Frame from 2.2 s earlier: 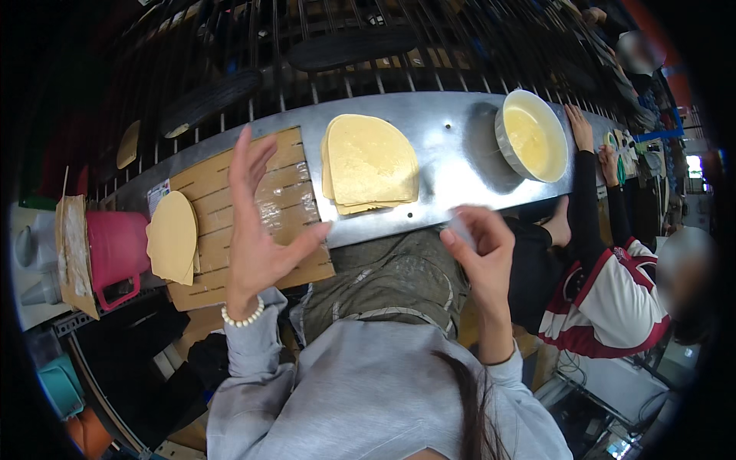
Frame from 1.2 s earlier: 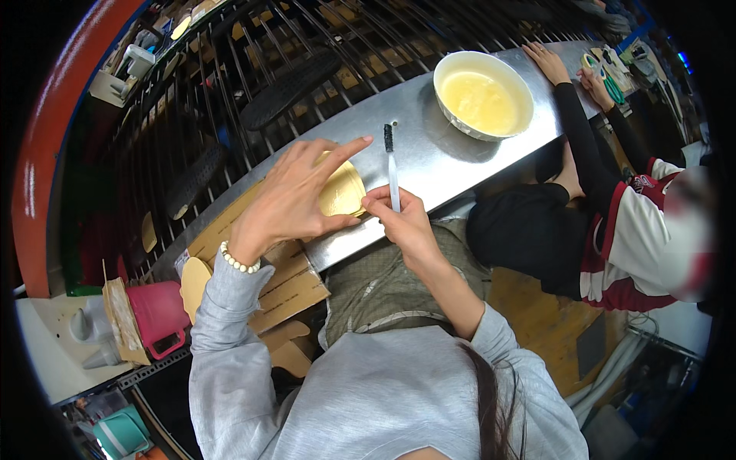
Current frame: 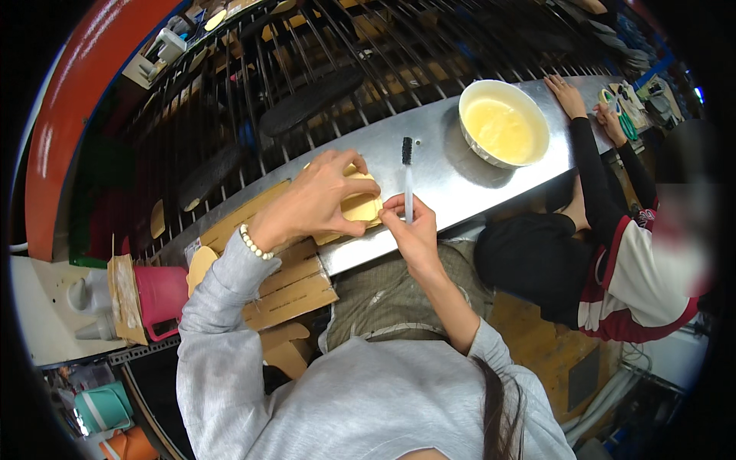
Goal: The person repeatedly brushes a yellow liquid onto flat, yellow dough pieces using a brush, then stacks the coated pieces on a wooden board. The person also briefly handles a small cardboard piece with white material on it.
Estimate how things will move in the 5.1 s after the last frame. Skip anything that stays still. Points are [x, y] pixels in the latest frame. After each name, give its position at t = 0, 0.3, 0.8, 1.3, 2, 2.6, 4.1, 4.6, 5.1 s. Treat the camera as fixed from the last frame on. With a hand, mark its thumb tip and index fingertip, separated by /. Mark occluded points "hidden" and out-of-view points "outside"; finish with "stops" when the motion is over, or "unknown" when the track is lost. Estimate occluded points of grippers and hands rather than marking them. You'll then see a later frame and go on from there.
white toothbrush with black bristles: [408, 184] [400, 182] [391, 183] [394, 187] [404, 193] [462, 195] [548, 131] [529, 140] [576, 137]
flat yellow rounded piece: [357, 200] [351, 194] [336, 198] [286, 189] [207, 178] [201, 184] [174, 191] stops
left hand: [357, 228]/[370, 192] [365, 238]/[371, 190] [311, 205]/[306, 179] [309, 234]/[297, 148] [218, 160]/[199, 152] [206, 137]/[193, 128] [337, 239]/[284, 190] [326, 239]/[280, 196] [322, 246]/[281, 195]
right hand: [379, 213]/[383, 206] [374, 211]/[379, 205] [367, 212]/[372, 207] [369, 216]/[373, 209] [383, 220]/[378, 214] [435, 225]/[431, 212] [556, 148]/[556, 135] [542, 160]/[540, 164] [581, 157]/[591, 146]

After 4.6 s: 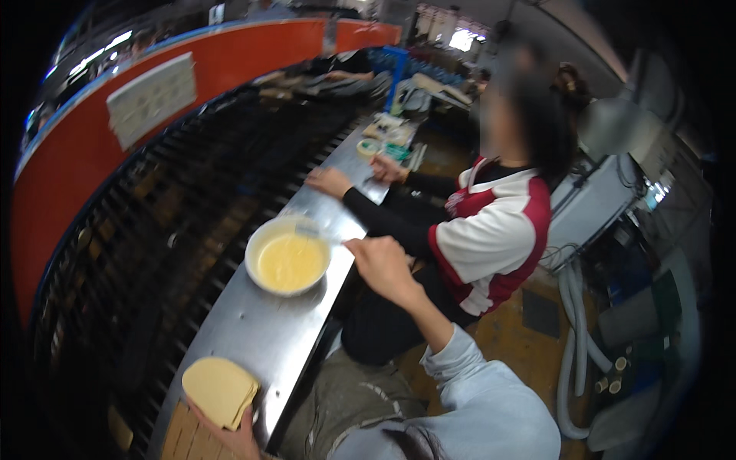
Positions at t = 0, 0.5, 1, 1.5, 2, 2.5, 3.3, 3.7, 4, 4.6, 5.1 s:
white toothbrush with black bristles: [330, 238] [357, 214] [342, 239] [341, 235] [341, 243] [344, 243] [343, 246] [341, 244] [301, 289] [244, 376] [206, 353]
left hand: [247, 409]/[189, 396] [248, 416]/[190, 395] [252, 419]/[197, 402] [249, 413]/[197, 397] [250, 407]/[197, 398] [255, 409]/[198, 394] [259, 405]/[197, 399] [263, 404]/[189, 402] [275, 415]/[196, 407] [257, 413]/[228, 405] [258, 412]/[228, 404]
right hand: [348, 245]/[349, 248] [369, 224]/[371, 211] [356, 243]/[361, 237] [356, 239]/[361, 235] [354, 250]/[359, 244] [355, 252]/[360, 242] [362, 249]/[361, 247] [357, 248]/[357, 245] [314, 297]/[310, 292] [256, 364]/[243, 364] [222, 347]/[208, 347]

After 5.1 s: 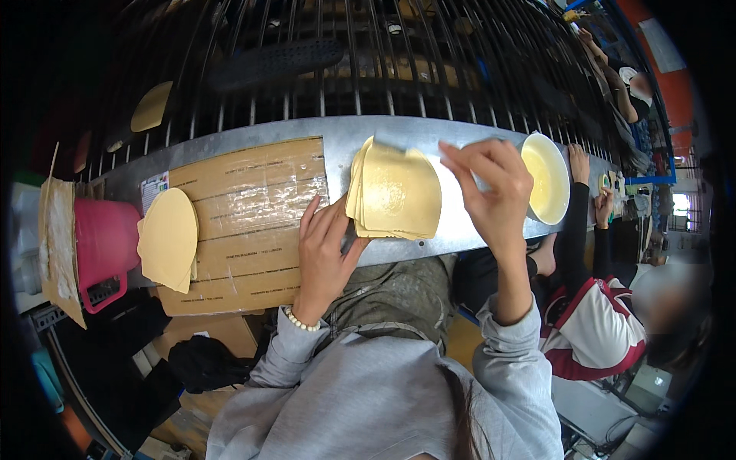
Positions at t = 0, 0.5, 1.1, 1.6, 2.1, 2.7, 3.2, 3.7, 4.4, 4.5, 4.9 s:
white toothbrush with black bristles: [425, 151] [446, 196] [440, 160] [450, 221] [440, 230] [450, 227] [411, 219] [428, 215] [415, 177] [437, 147] [486, 199]
right hand: [445, 166]/[442, 151] [466, 198]/[465, 189] [452, 165]/[455, 156] [469, 230]/[471, 227] [458, 246]/[457, 232] [460, 250]/[460, 238] [435, 240]/[431, 224] [451, 238]/[450, 221] [437, 196]/[436, 181] [456, 165]/[455, 155] [481, 208]/[488, 193]

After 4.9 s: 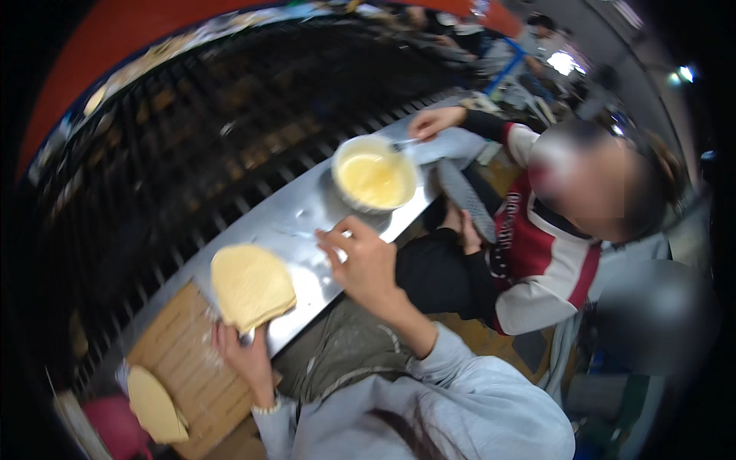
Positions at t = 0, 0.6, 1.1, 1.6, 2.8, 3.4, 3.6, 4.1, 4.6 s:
white toothbrush with black bristles: [320, 239] [325, 249] [333, 261] [316, 263] [322, 264] [320, 262] [317, 263] [307, 255] [295, 259]
left hand: [262, 322]/[236, 311] [260, 324]/[170, 296] [265, 320]/[188, 257] [260, 317]/[192, 256] [272, 323]/[195, 269] [278, 311]/[187, 284] [291, 305]/[205, 305] [289, 300]/[207, 304] [264, 322]/[204, 234]
right hand: [322, 248]/[317, 235] [320, 277]/[330, 237] [326, 269]/[307, 272] [309, 271]/[294, 273] [298, 291]/[290, 286] [297, 290]/[289, 281] [295, 291]/[289, 279] [277, 288]/[287, 260] [269, 307]/[271, 262]

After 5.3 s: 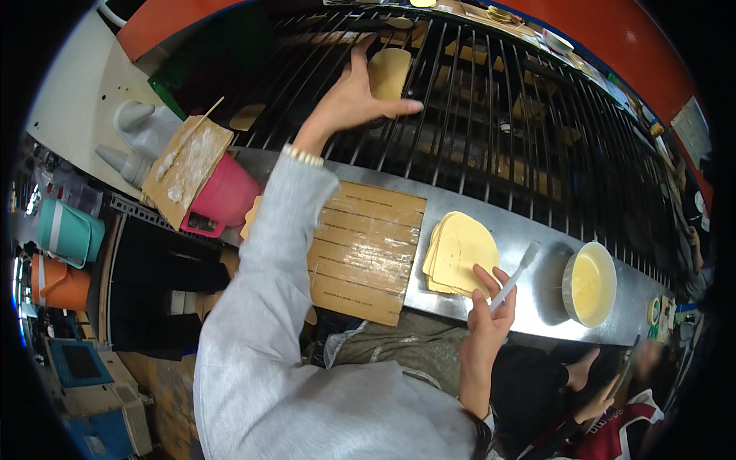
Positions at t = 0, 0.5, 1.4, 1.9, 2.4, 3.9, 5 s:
white toothbrush with black bristles: [513, 279] [570, 334] [573, 319] [574, 319] [573, 327] [529, 296] [524, 270]
flat yellow rounded piece: [389, 78] [351, 104] [354, 98] [331, 102] stops
small cardboard square with white residue and a stick: [187, 167] [187, 167] [187, 167] [187, 167] [180, 167] [441, 242] [455, 249]
left hand: [415, 111]/[362, 33] [378, 122]/[350, 90] [392, 104]/[377, 99] [259, 149]/[226, 118] [166, 213]/[178, 209] [438, 309]/[433, 314] [457, 344]/[404, 243]
right hand: [475, 289]/[495, 269] [543, 337]/[560, 325] [547, 331]/[553, 325] [544, 331]/[550, 324] [545, 336]/[559, 321] [513, 315]/[518, 297] [517, 294]/[524, 274]

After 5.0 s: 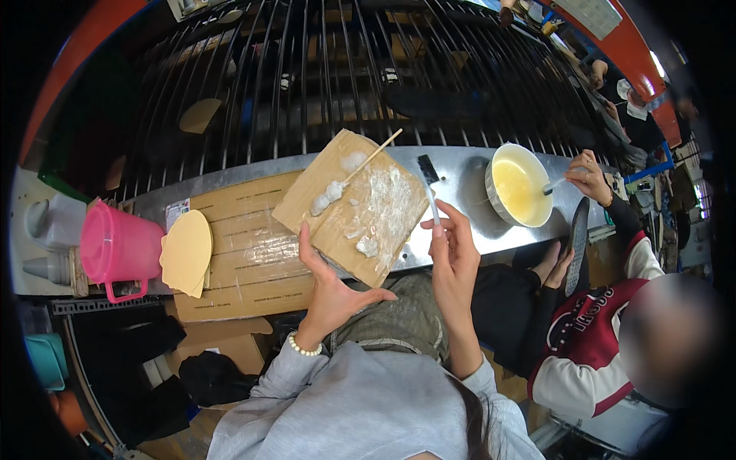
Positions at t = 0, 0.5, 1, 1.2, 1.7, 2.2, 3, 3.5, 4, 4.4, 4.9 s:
white toothbrush with black bristles: [434, 200] [410, 202] [410, 246] [413, 272] [428, 199] [422, 184] [399, 224] [429, 236] [421, 223] [478, 207] [424, 238]
small cardboard square with white residue and a stick: [352, 207] [352, 206] [354, 207] [349, 206] [353, 201] [357, 202] [361, 202] [361, 202] [361, 199] stops
left hand: [397, 298]/[300, 222] [392, 282]/[304, 219] [395, 282]/[307, 221] [391, 283]/[305, 219] [396, 279]/[309, 224] [402, 271]/[311, 219] [397, 276]/[311, 218] [396, 274]/[312, 215] [396, 272]/[315, 207] stops
right hand: [435, 227]/[435, 204] [414, 228]/[412, 206] [416, 282]/[413, 255] [427, 296]/[420, 272] [439, 232]/[438, 194] [425, 223]/[426, 184] [418, 268]/[403, 221] [477, 263]/[442, 232] [444, 219]/[435, 213] [504, 223]/[493, 194] [448, 259]/[433, 236]

